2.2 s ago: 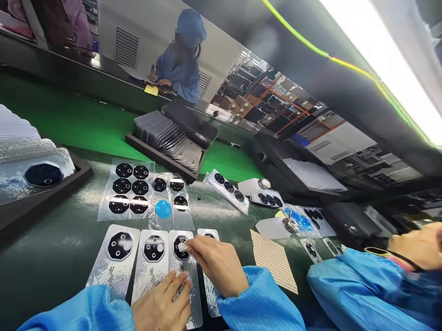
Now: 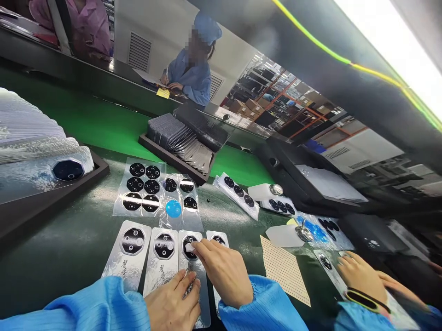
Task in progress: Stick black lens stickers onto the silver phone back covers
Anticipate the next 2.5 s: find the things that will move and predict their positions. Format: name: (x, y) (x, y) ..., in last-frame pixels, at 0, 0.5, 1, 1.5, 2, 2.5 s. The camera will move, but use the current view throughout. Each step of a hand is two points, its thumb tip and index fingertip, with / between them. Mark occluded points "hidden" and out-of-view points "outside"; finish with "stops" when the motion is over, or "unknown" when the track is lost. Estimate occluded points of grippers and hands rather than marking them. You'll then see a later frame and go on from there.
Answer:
small white wipe: (190, 247) (185, 251) (169, 253) stops
left hand: (199, 308)/(197, 298) (202, 308)/(200, 298) (203, 309)/(209, 298) (200, 318)/(207, 299) (198, 319)/(206, 297) (197, 322)/(209, 296)
right hand: (198, 247)/(195, 251) (189, 250)/(186, 253) (179, 256)/(175, 258) stops

